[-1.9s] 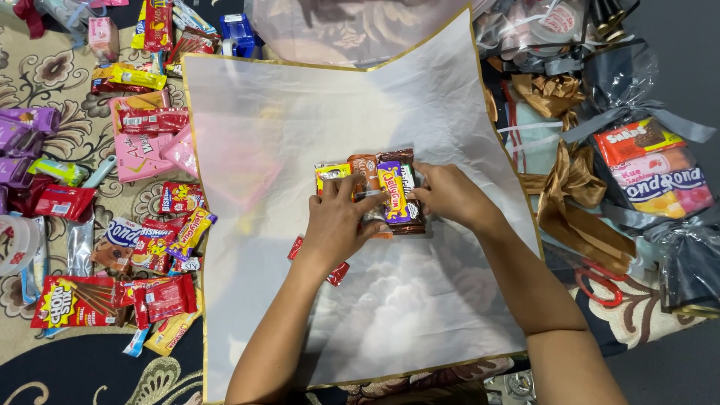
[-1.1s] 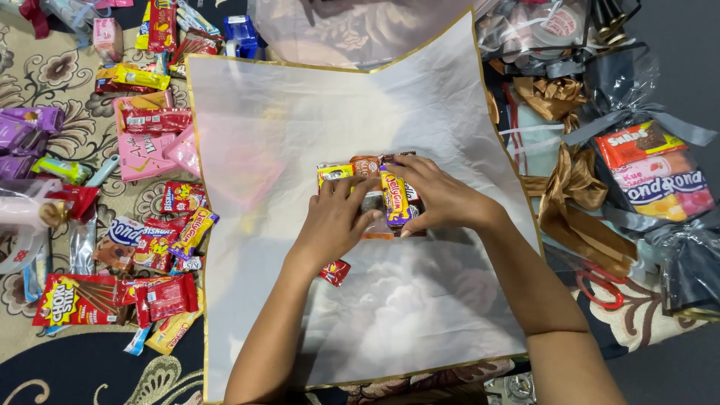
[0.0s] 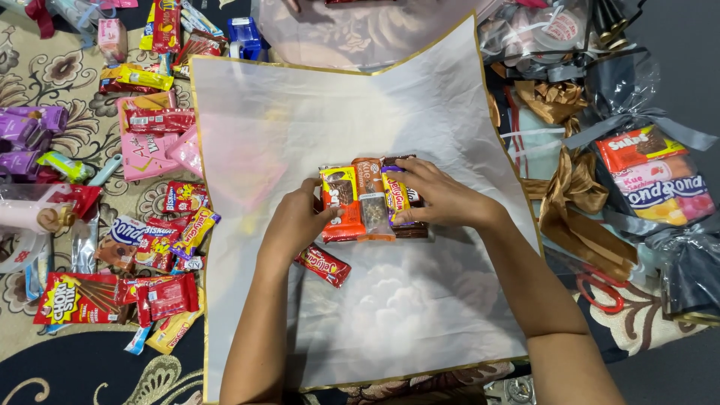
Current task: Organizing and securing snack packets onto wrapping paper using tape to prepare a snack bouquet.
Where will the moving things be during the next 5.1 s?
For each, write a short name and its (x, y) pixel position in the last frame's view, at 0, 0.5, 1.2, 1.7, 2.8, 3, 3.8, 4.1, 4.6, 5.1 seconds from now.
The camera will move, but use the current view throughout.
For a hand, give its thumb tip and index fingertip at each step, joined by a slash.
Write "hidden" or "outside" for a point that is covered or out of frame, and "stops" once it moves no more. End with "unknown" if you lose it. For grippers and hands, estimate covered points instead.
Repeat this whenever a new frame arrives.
red JellyGum packet: (322, 263) (322, 263) (322, 263) (321, 264) (376, 188) (378, 196) (353, 195) stops
left hand: (339, 211)/(319, 183) (335, 204)/(319, 185) (337, 208)/(321, 187) (296, 247)/(298, 233) (356, 210)/(348, 200) (365, 211)/(361, 198) (346, 202)/(339, 195) (349, 203)/(343, 195) (353, 211)/(340, 183) (360, 226)/(357, 181)
right hand: (394, 226)/(388, 175) (392, 225)/(389, 175) (392, 200)/(411, 160) (409, 190)/(413, 153) (394, 184)/(393, 177) (392, 183)/(390, 176) (398, 175)/(397, 166) (395, 184)/(394, 174) (396, 186)/(395, 175) (394, 198)/(392, 182)

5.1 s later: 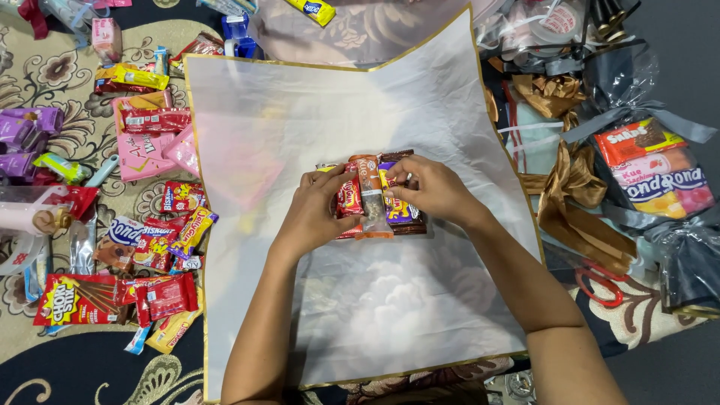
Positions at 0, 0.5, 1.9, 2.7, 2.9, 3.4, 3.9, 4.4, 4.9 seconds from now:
left hand: (358, 221)/(354, 176) (360, 226)/(354, 179) (360, 221)/(355, 184) (358, 217)/(356, 187) (356, 219)/(350, 181) (333, 196)/(318, 176) (340, 208)/(318, 179) (336, 214)/(319, 178) (349, 227)/(349, 206)
right hand: (391, 193)/(389, 177) (390, 194)/(389, 179) (391, 199)/(389, 180) (400, 198)/(397, 181) (399, 200)/(396, 183) (413, 191)/(410, 174) (404, 196)/(415, 173) (406, 195)/(415, 174) (383, 204)/(381, 192)

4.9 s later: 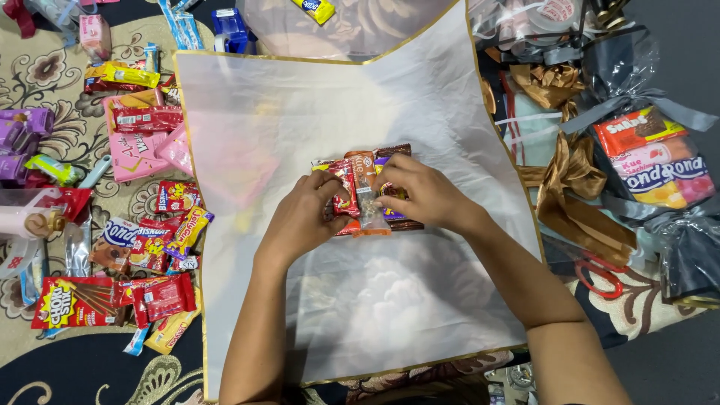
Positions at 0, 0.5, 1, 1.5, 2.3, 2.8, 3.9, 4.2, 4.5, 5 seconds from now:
taped bundle of snack packets: (367, 192) (367, 192) (367, 192) (367, 192) (369, 190) (384, 179) (370, 195) stops
black tape dispenser: hidden hidden hidden hidden hidden hidden (515, 79) (549, 69) (512, 87) (433, 104)
left hand: (345, 224)/(345, 204) (344, 226)/(344, 206) (349, 225)/(354, 194) (329, 188)/(323, 179) (354, 199)/(322, 187) (424, 188)/(440, 167) (516, 194)/(508, 155) (522, 142)/(507, 125) (504, 159)/(492, 134) (459, 213)/(444, 192)
right hand: (379, 201)/(377, 189) (373, 210)/(371, 188) (374, 210)/(370, 189) (415, 156)/(414, 146) (417, 201)/(421, 182) (475, 198)/(478, 174) (513, 105)/(533, 122) (549, 106)/(584, 102) (513, 134)/(553, 112) (433, 139)/(462, 123)

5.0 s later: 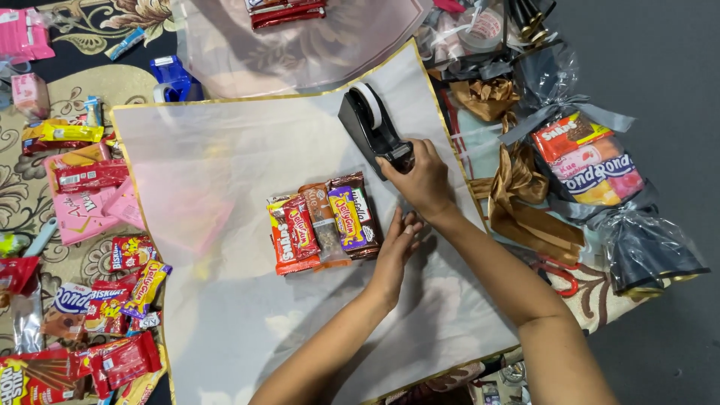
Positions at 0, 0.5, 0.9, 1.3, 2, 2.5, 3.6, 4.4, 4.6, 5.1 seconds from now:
black tape dispenser: (375, 127) (355, 121) stops
strip of clear tape: hidden hidden hidden (366, 129) (398, 171) (411, 195) (419, 219) (331, 223) (320, 225) (318, 224)
left hand: (411, 230)/(398, 210) (408, 240)/(390, 207) (389, 211)/(380, 188) (392, 192)/(393, 172) (372, 163)/(388, 155) (374, 157)/(384, 147) (382, 154)/(386, 152) (232, 231)/(238, 209) (229, 257)/(229, 231) (246, 260)/(226, 234)
right hand: (379, 161)/(405, 143) (354, 155)/(384, 141) (358, 152)/(385, 136) (368, 131)/(371, 136) (413, 193)/(419, 203) (435, 236)/(441, 247) (452, 274)/(460, 283) (404, 223)/(408, 226) (388, 215)/(393, 218) (381, 204)/(388, 213)

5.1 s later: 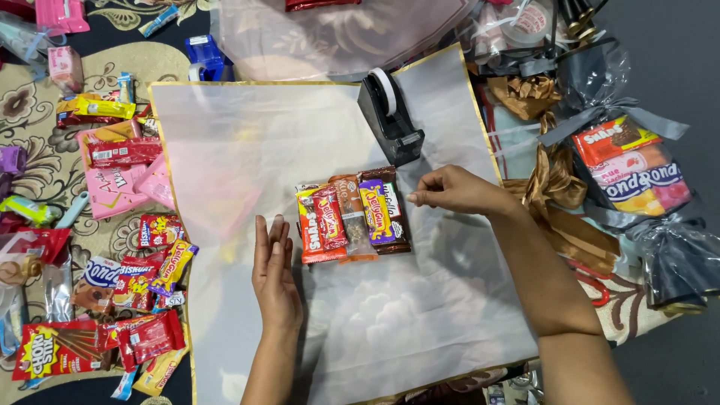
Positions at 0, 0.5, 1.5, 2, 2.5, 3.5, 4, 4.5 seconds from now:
left hand: (279, 245)/(259, 218) (277, 250)/(271, 227) (273, 248)/(286, 231) (282, 250)/(285, 229) (294, 247)/(286, 230) (284, 243)/(281, 227) (289, 238)/(295, 225) (309, 246)/(299, 228)
right hand: (414, 198)/(419, 207) (412, 199)/(419, 207) (407, 210)/(410, 214) (401, 214)/(405, 210) (412, 205)/(416, 204) (344, 264)/(324, 226) stops

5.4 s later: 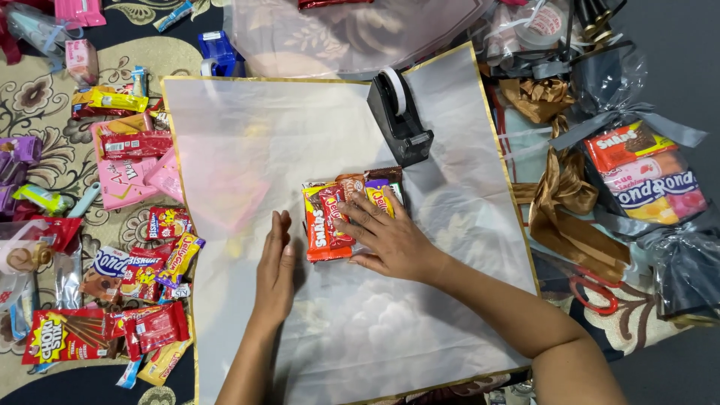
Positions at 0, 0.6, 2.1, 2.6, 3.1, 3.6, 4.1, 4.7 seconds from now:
left hand: (286, 247)/(275, 210) (324, 241)/(304, 208) (316, 219)/(298, 184) (318, 223)/(308, 187) (338, 228)/(310, 186) (336, 228)/(323, 191) (345, 233)/(326, 190) (342, 232)/(345, 217)
right hand: (351, 260)/(333, 224) (348, 262)/(334, 218) (400, 207)/(403, 171) (398, 215)/(405, 177) (388, 218)/(403, 177) (381, 223)/(379, 194) (378, 233)/(370, 216) (373, 239)/(363, 216)

